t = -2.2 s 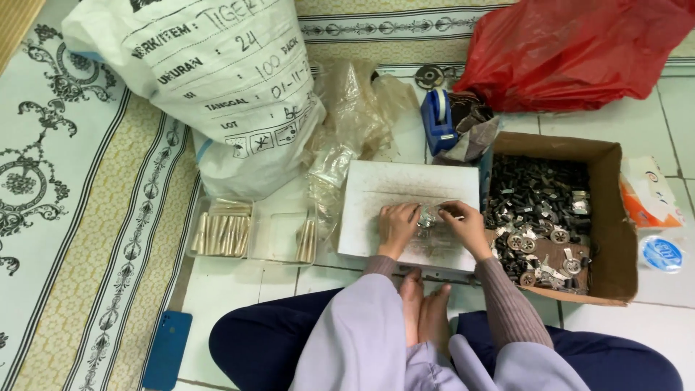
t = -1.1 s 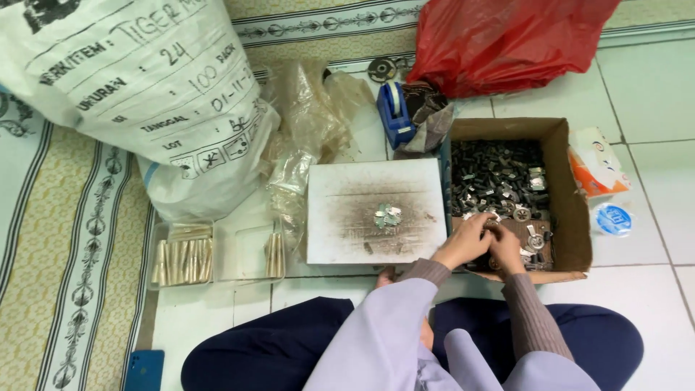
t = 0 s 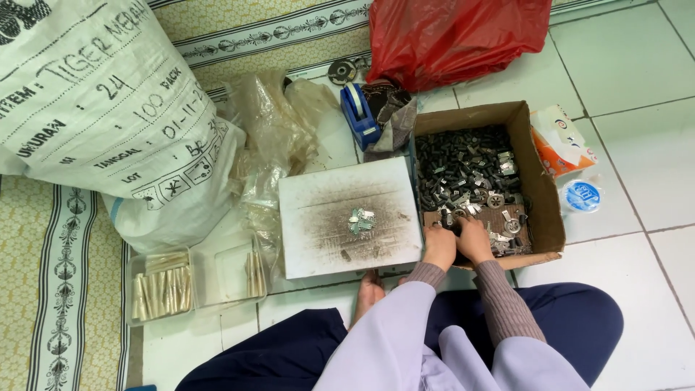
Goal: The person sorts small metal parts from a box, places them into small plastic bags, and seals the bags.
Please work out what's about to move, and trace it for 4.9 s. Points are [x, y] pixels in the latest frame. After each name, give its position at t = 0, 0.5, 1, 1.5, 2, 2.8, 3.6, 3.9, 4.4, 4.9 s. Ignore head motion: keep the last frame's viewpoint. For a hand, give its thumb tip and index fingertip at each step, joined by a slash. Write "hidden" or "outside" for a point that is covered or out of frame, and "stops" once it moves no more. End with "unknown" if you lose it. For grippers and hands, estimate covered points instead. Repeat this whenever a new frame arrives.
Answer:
first handful of metal clips: hidden [464, 209] [459, 207] [446, 205] [368, 217] hidden hidden hidden hidden hidden
left hand: [442, 237]/[441, 240] [446, 224]/[448, 216] [450, 210]/[448, 200] [443, 209]/[443, 202] [366, 227]/[357, 212] [369, 222]/[344, 202] [449, 233]/[443, 222] stops
right hand: [449, 233]/[459, 221] [461, 212]/[468, 209] [465, 210]/[467, 202] [449, 210]/[448, 206] [377, 218]/[371, 207] [442, 195]/[439, 186] [461, 228]/[479, 214] [464, 229]/[481, 215] [457, 228]/[461, 221] [452, 234]/[463, 226]

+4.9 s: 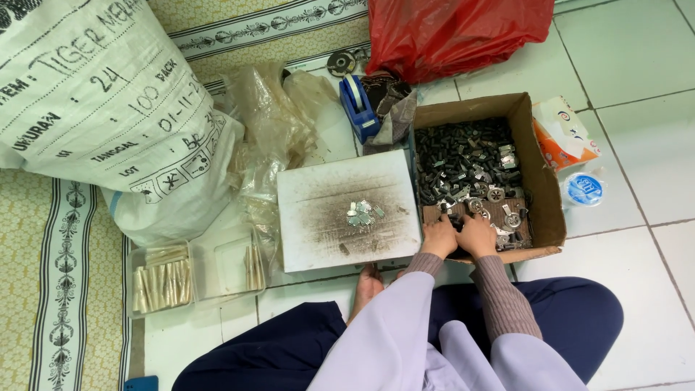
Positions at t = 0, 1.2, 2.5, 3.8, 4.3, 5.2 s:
second handful of metal clips: hidden [466, 203] [469, 207] [365, 213] hidden hidden
left hand: [450, 231]/[443, 220] [459, 209]/[461, 203] [461, 216]/[458, 210] [362, 222]/[348, 209] [365, 224]/[352, 206] [446, 229]/[446, 221]
right hand: [452, 230]/[464, 222] [474, 211]/[477, 196] [484, 204]/[490, 195] [365, 219]/[365, 204] [386, 204]/[384, 195] [457, 231]/[468, 212]

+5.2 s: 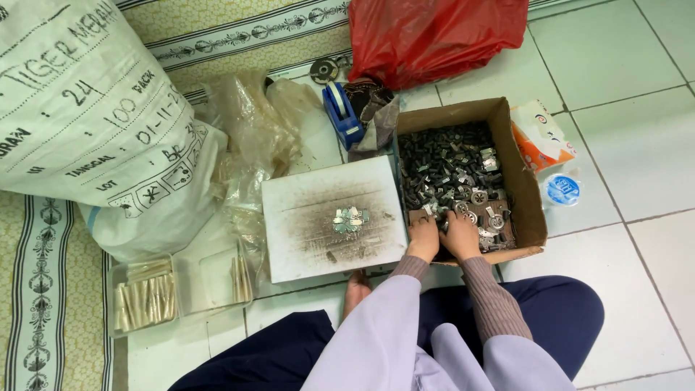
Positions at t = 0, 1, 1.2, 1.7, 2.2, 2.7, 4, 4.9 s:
small clear plastic bag: hidden hidden hidden hidden hidden hidden [254, 225] [297, 261]
small pile of silver metal clips: [350, 219] [350, 219] [350, 219] [350, 219] [350, 219] [338, 225] [345, 232] [345, 232]
third handful of metal clips: hidden [451, 203] [451, 203] [449, 204] [391, 204] [341, 226] hidden hidden
left hand: [430, 233]/[429, 225] [447, 204]/[445, 203] [448, 206]/[446, 204] [447, 204]/[445, 204] [367, 214]/[361, 212] [342, 232]/[336, 229] [222, 264]/[217, 256] [268, 264]/[270, 261]
right hand: [440, 235]/[450, 216] [457, 208]/[457, 199] [456, 208]/[457, 200] [454, 207]/[454, 200] [398, 208]/[397, 198] [349, 233]/[342, 225] [250, 222]/[249, 215] [317, 222]/[319, 237]

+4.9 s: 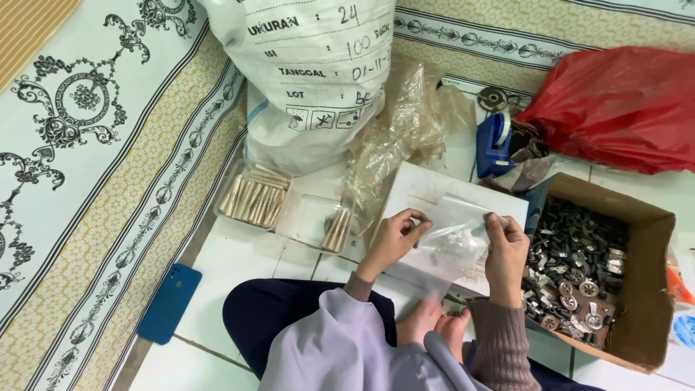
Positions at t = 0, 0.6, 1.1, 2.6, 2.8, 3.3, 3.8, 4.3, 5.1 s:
small clear plastic bag: [454, 237] [469, 255] [452, 234] [390, 230] [413, 224] [431, 219] [426, 218] [417, 181] [432, 211]
small silver metal clip: hidden hidden hidden [469, 235] [484, 232] [490, 228] [493, 223] hidden hidden
left hand: [429, 225]/[427, 223] [448, 263]/[444, 251] [409, 217]/[403, 198] [441, 211]/[441, 202] [463, 222]/[464, 215] [483, 238]/[480, 231] [478, 231]/[474, 225] [419, 182]/[417, 175] [477, 237]/[475, 231]
right hand: [492, 214]/[487, 227] [526, 239]/[501, 227] [481, 250]/[487, 245] [470, 241]/[466, 232] [482, 238]/[486, 226] [496, 240]/[494, 216] [497, 232]/[497, 211] [509, 232]/[513, 217] [481, 245]/[484, 236]

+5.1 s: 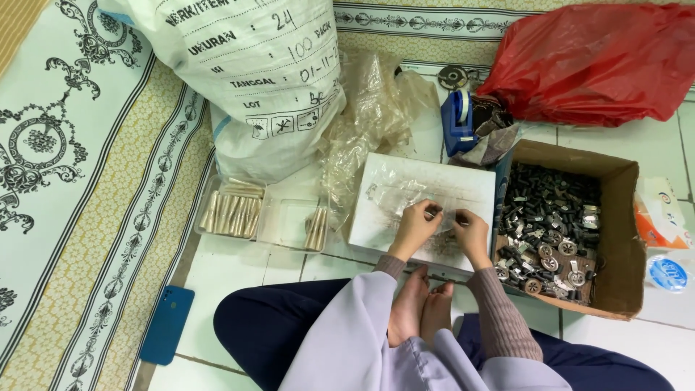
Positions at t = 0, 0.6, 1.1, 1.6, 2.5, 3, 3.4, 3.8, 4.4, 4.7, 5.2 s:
small clear plastic bag: [396, 198] [395, 198] [379, 193] [355, 208] [397, 206] [370, 173] [391, 205] [397, 208] [349, 189] [380, 213] [399, 214]
left hand: [443, 216]/[440, 210] [444, 212]/[443, 208] [417, 194]/[415, 188] [397, 179]/[395, 172] [448, 215]/[446, 210] [364, 172]/[364, 164] [450, 205]/[448, 197] [456, 216]/[453, 212] [384, 182]/[381, 179] [427, 195]/[425, 190] [452, 216]/[450, 211]
right hand: [453, 224]/[454, 214] [456, 199]/[458, 192] [463, 201]/[463, 190] [434, 228]/[429, 215] [465, 207]/[471, 198] [477, 209]/[483, 200] [476, 205]/[483, 196] [464, 213]/[459, 204] [426, 234]/[419, 210] [435, 226]/[431, 219] [485, 199]/[488, 191]

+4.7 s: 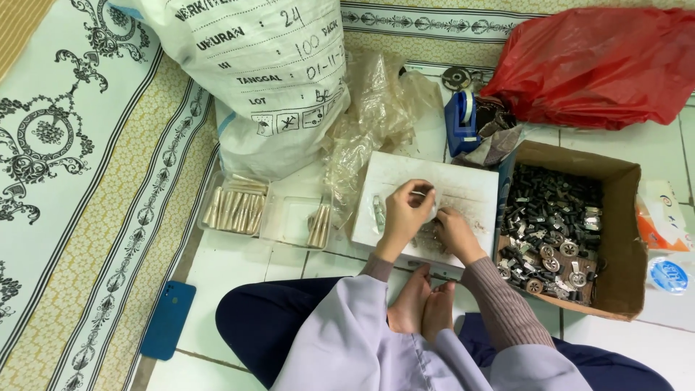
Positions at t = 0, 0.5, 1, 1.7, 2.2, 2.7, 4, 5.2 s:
small clear plastic bag: [386, 211] [403, 212] [402, 213] [365, 203] [398, 204] [357, 158] [403, 208] [402, 203]
small silver metal clip: hidden [489, 197] [467, 202] [481, 197] [464, 207] hidden hidden hidden
left hand: [433, 193]/[431, 188] [457, 216]/[455, 211] [454, 218]/[451, 213] [410, 172]/[410, 165] [458, 215]/[455, 210] [388, 174]/[386, 169] [458, 213]/[454, 208] [465, 216]/[462, 210]
right hand: [439, 225]/[435, 219] [490, 199]/[492, 191] [471, 210]/[469, 200] [479, 205]/[482, 196] [467, 207]/[472, 205] [444, 241]/[442, 220] [473, 208]/[476, 199] [479, 210]/[483, 202]

